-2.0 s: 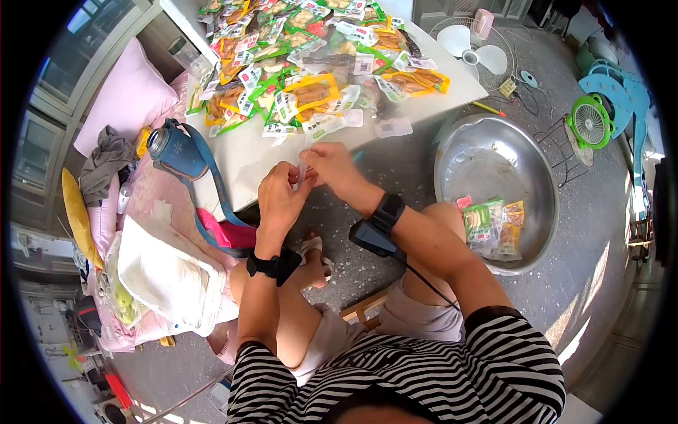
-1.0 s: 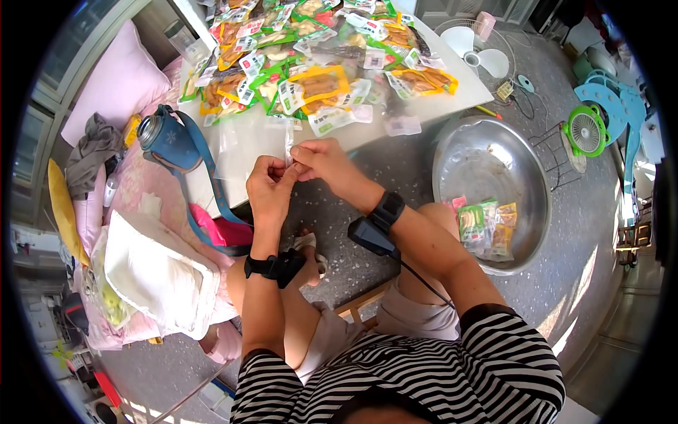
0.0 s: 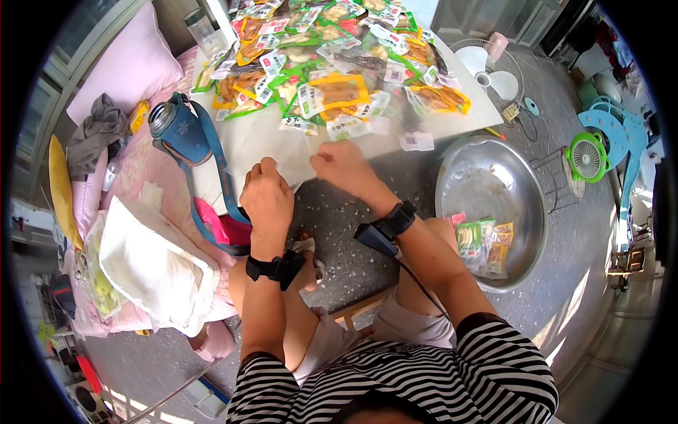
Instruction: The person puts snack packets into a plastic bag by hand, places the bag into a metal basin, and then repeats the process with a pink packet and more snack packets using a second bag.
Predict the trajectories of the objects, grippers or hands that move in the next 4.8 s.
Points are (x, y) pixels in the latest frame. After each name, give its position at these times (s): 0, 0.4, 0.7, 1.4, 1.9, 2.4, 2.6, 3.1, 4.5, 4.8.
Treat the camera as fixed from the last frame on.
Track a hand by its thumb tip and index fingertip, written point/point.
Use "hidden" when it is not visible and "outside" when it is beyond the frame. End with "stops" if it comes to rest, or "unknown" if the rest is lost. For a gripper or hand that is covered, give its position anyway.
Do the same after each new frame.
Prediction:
clear plastic bag: (270, 143) (266, 145) (263, 148) (263, 147) (276, 150) (275, 150) (273, 150) (275, 156) (268, 150) (269, 150)
yellow snack packet: (333, 95) (333, 95) (328, 92) (349, 162) (343, 188) (311, 176) (304, 178) (299, 166) (262, 143) (263, 144)
left hand: (277, 175)/(272, 170) (280, 174)/(276, 177) (283, 174)/(278, 176) (287, 169)/(283, 172) (301, 174)/(299, 171) (293, 169)/(290, 157) (296, 167)/(292, 167) (292, 174)/(289, 164) (277, 179)/(278, 169) (284, 178)/(282, 169)
right hand: (312, 162)/(321, 168) (347, 100)/(370, 86) (340, 94)/(358, 77) (368, 151)/(359, 145) (326, 169)/(325, 172) (320, 151)/(304, 155) (312, 178)/(296, 166) (316, 156)/(315, 149) (311, 162)/(306, 152) (366, 105)/(383, 90)

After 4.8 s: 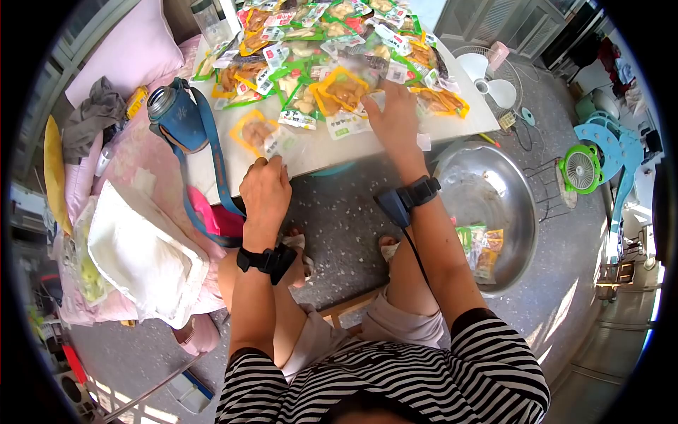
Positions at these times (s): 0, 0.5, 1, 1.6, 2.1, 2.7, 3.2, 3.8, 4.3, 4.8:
clear plastic bag: (267, 140) (269, 140) (259, 141) (253, 140) (252, 146) (251, 147) (251, 147) (254, 146) (246, 150) (245, 145)
yellow snack packet: (261, 135) (262, 136) (253, 138) (243, 135) (240, 141) (241, 140) (242, 144) (244, 143) (237, 148) (232, 144)
yellow snack packet: (350, 90) (341, 92) (331, 173) (294, 157) (252, 146) (244, 149) (245, 151) (246, 150) (241, 153) (237, 151)
yellow snack packet: (337, 112) (337, 112) (337, 112) (337, 112) (337, 112) (337, 112) (335, 99) (337, 98) (334, 169) (298, 149)
left hand: (280, 170)/(279, 160) (284, 169)/(279, 166) (281, 166)/(275, 171) (268, 165)/(267, 154) (276, 170)/(274, 167) (267, 170)/(267, 164) (274, 172)/(272, 169) (274, 170)/(273, 166) (275, 168)/(272, 170) (264, 166)/(263, 161)
right hand: (367, 102)/(385, 88) (363, 102)/(372, 91) (352, 165)/(346, 167) (309, 149)/(303, 149) (286, 157)/(290, 166) (289, 166)/(295, 163) (336, 123)/(340, 107) (334, 118)/(327, 96) (351, 144)/(345, 151) (316, 135)/(307, 137)

